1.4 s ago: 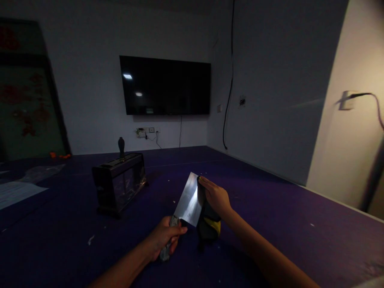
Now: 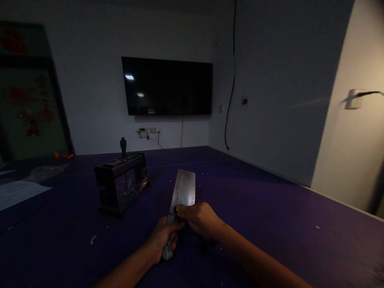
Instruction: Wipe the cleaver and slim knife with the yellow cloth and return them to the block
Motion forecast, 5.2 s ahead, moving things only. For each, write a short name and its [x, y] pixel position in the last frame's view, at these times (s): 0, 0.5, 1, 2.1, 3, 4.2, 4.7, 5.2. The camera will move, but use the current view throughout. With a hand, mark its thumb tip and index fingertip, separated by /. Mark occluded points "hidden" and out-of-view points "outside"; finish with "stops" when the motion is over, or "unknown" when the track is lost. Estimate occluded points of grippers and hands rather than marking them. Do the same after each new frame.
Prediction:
steel cleaver with pale handle: [181, 202] [180, 204] [185, 209] [186, 211] [187, 202] [189, 215] stops
yellow and dark gray cloth: [203, 238] [207, 235] [209, 228] [207, 226] [204, 238] [214, 223] stops
left hand: [184, 223]/[177, 229] [185, 225]/[177, 231] [187, 230]/[180, 229] [190, 232]/[183, 231] [189, 228]/[182, 232] [193, 238]/[183, 235] stops
right hand: [186, 219]/[175, 217] [191, 212]/[178, 208] [199, 197]/[189, 191] [200, 199]/[188, 192] [189, 218]/[175, 214] [209, 189]/[200, 182] [211, 188]/[202, 181] [211, 188]/[203, 182]

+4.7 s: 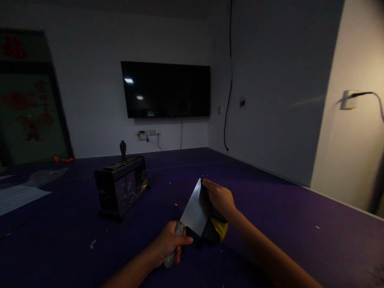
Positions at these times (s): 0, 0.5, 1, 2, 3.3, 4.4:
steel cleaver with pale handle: [190, 217] [190, 217] [190, 218] [188, 214] [186, 211] [176, 207]
yellow and dark gray cloth: [215, 225] [216, 225] [216, 225] [215, 224] [212, 225] [207, 235]
left hand: [194, 240]/[185, 235] [193, 240]/[185, 237] [195, 243]/[185, 238] [193, 235]/[184, 233] [191, 232]/[181, 231] [183, 222]/[175, 229]
right hand: [211, 190]/[202, 183] [211, 190]/[203, 183] [210, 191]/[200, 183] [213, 192]/[204, 183] [211, 194]/[203, 184] [197, 208]/[186, 199]

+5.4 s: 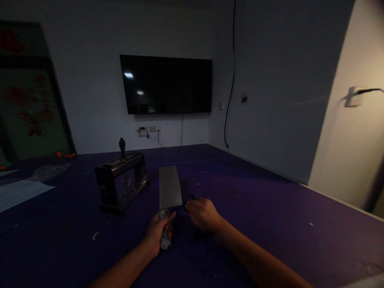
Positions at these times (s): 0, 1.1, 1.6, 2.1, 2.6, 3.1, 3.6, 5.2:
steel cleaver with pale handle: [169, 200] [108, 143] [105, 142] [117, 134] [127, 149] [133, 146] [135, 149] [135, 149]
slim knife with black handle: [123, 149] [123, 149] [123, 149] [123, 149] [123, 149] [123, 149] [123, 149] [190, 210]
yellow and dark gray cloth: [201, 229] [200, 229] [201, 229] [200, 230] [200, 233] [199, 233] [200, 233] [203, 215]
left hand: [177, 213]/[170, 220] [98, 136]/[95, 134] [90, 136]/[93, 131] [117, 119]/[122, 125] [130, 143]/[131, 149] [135, 152]/[135, 157] [129, 146]/[115, 132] [190, 240]/[195, 236]
right hand: [190, 211]/[187, 213] [192, 204]/[188, 206] [192, 205]/[188, 206] [191, 207]/[188, 208] [191, 210]/[187, 211] [190, 210]/[187, 212] [190, 210]/[187, 212] [198, 188]/[195, 196]

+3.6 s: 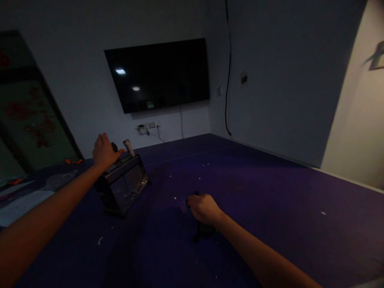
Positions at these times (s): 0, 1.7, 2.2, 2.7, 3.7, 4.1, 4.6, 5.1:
slim knife with black handle: [115, 149] [191, 208] [188, 200] [190, 199] [185, 204] [185, 205] [186, 206] [188, 206]
yellow and dark gray cloth: [204, 228] [206, 211] [204, 212] [201, 213] [197, 219] [196, 219] [199, 217] [202, 214]
left hand: [124, 149]/[107, 137] [192, 238]/[198, 234] [189, 228]/[193, 226] [185, 216]/[186, 209] [193, 217]/[193, 231] [191, 217]/[190, 233] [193, 218]/[192, 229] [195, 219]/[193, 232]
right hand: [192, 207]/[190, 209] [198, 184]/[196, 192] unknown

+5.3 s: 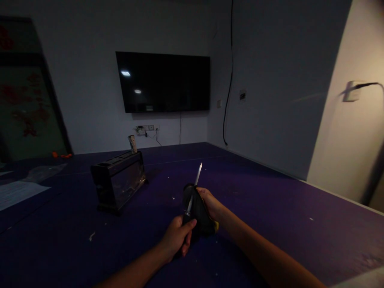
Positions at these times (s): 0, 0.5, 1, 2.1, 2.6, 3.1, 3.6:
right hand: [192, 194]/[191, 196] [187, 200]/[186, 205] [186, 204]/[184, 207] [191, 192]/[190, 196] [188, 199]/[187, 202] [188, 203]/[186, 205] [189, 205]/[188, 207]

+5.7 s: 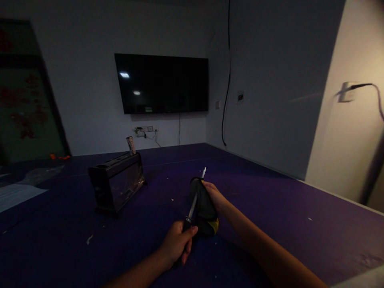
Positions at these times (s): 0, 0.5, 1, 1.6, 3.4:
left hand: [198, 226]/[194, 237] [197, 225]/[193, 238] [197, 225]/[193, 239] [197, 225]/[193, 236] [200, 229]/[192, 246]
right hand: [198, 185]/[197, 188] [194, 189]/[193, 194] [192, 193]/[192, 199] [191, 193]/[192, 198] [206, 179]/[203, 183]

